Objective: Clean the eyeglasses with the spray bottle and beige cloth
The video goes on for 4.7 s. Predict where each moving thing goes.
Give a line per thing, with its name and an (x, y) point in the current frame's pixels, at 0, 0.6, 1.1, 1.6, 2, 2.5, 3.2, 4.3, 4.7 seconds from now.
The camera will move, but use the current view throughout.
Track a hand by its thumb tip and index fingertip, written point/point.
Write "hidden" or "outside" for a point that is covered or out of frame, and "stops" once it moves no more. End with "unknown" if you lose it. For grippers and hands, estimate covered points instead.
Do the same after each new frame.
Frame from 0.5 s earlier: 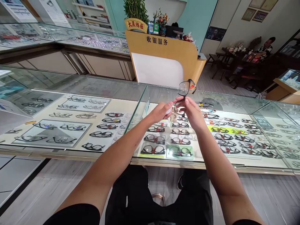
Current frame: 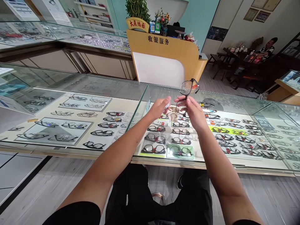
black-framed eyeglasses: (187, 96) (191, 95) (193, 94) (192, 94) (190, 94) (185, 98) (181, 102) (175, 105) (176, 105)
small white spray bottle: (167, 107) (150, 97) stops
beige cloth: (172, 114) (172, 114) (172, 114) (174, 114) (170, 108) (169, 108) (168, 107) (170, 102) (173, 102)
left hand: (170, 96)/(167, 109) (155, 99)/(151, 97) (154, 97)/(149, 91) (171, 113)/(169, 115) (171, 102)/(171, 103) (169, 99)/(168, 102) (170, 105)/(169, 101) (172, 98)/(170, 100) (175, 96)/(171, 104)
right hand: (187, 98)/(178, 100) (191, 96)/(184, 97) (192, 95)/(184, 97) (192, 95)/(185, 97) (191, 96)/(183, 97) (185, 99)/(178, 102) (181, 104)/(175, 109) (176, 108)/(169, 113) (176, 107)/(170, 113)

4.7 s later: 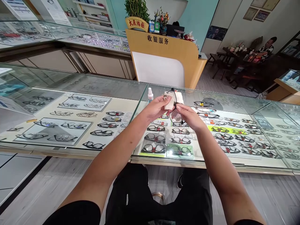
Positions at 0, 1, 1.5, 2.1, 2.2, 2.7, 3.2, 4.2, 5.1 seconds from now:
black-framed eyeglasses: (175, 104) (176, 104) (176, 106) (177, 105) (177, 105) (179, 103) (185, 101) (177, 97) (180, 101)
beige cloth: (173, 101) (174, 100) (171, 100) (173, 100) (174, 101) (171, 100) (168, 93) (176, 108) (179, 111)
left hand: (174, 96)/(171, 103) (176, 98)/(171, 101) (172, 93)/(169, 101) (174, 96)/(170, 99) (177, 102)/(172, 99) (166, 90)/(169, 94) (173, 102)/(176, 90) (180, 106)/(176, 106) (185, 117)/(180, 111)
right hand: (176, 107)/(170, 112) (177, 105)/(171, 112) (175, 106)/(170, 113) (177, 105)/(171, 112) (176, 106)/(171, 112) (179, 104)/(173, 109) (187, 98)/(179, 101) (185, 100)/(180, 96) (182, 101)/(178, 103)

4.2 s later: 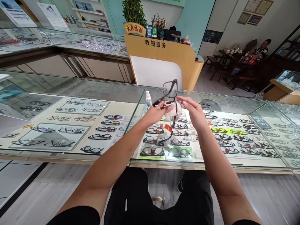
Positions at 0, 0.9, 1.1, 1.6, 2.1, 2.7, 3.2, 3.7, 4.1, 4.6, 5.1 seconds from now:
black-framed eyeglasses: (174, 100) (177, 103) (177, 103) (180, 102) (179, 103) (179, 103) (197, 83) (176, 110) (172, 107) (174, 96) (176, 99)
beige cloth: (172, 111) (176, 114) (176, 115) (177, 116) (176, 117) (175, 118) (167, 108) (166, 117) (167, 120) (166, 110) (169, 110)
left hand: (177, 108)/(174, 108) (182, 119)/(178, 113) (183, 113)/(177, 111) (180, 114)/(180, 111) (179, 108)/(176, 112) (179, 108)/(174, 111) (166, 97)/(168, 102) (164, 101)/(166, 111) (167, 108)/(169, 113) (172, 103)/(173, 105) unknown
right hand: (182, 102)/(177, 99) (179, 104)/(175, 105) (179, 104)/(174, 104) (181, 102)/(177, 103) (180, 103)/(176, 105) (179, 104)/(178, 105) (198, 89)/(194, 86) (183, 108)/(181, 112) (178, 104)/(174, 108) (172, 96)/(169, 99) (173, 100)/(170, 101)

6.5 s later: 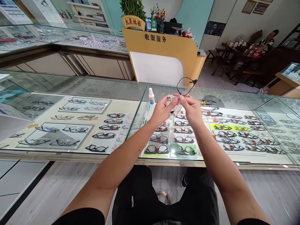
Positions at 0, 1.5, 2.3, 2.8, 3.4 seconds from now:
black-framed eyeglasses: (182, 96) (183, 95) (182, 95) (187, 101) (192, 93)
left hand: (180, 98)/(177, 101) (183, 104)/(179, 102) (178, 99)/(177, 102) unknown
right hand: (179, 96)/(174, 104) (182, 94)/(174, 97) (186, 96)/(180, 100) (192, 102)/(189, 105) (195, 92)/(193, 94)

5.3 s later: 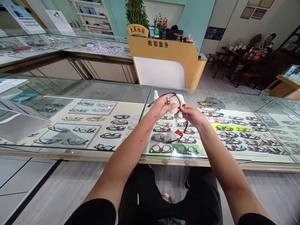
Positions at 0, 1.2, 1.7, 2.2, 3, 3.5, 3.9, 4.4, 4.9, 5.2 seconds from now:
black-framed eyeglasses: (179, 108) (179, 105) (192, 95) (200, 93) (201, 94) (193, 95) (177, 102) (185, 103) (193, 101) (226, 91)
beige cloth: (176, 105) hidden (170, 103) (174, 101) (169, 110) stops
right hand: (179, 108)/(180, 111) (180, 106)/(178, 109) (194, 96)/(191, 96) (200, 92)/(199, 93) (203, 91)/(200, 94) (197, 93)/(194, 97) (204, 91)/(199, 96) (193, 93)/(185, 99) (212, 90)/(207, 95) outside/(262, 80)

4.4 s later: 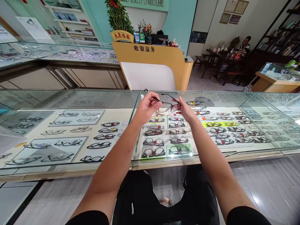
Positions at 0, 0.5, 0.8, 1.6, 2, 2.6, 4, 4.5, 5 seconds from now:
black-framed eyeglasses: (170, 105) (174, 102) (185, 93) hidden hidden hidden hidden (173, 88) (166, 100)
left hand: (163, 103)/(158, 102) (155, 96)/(152, 97) (124, 67)/(133, 78) unknown
right hand: (178, 95)/(172, 101) (192, 91)/(189, 96) (247, 74)/(219, 80) unknown

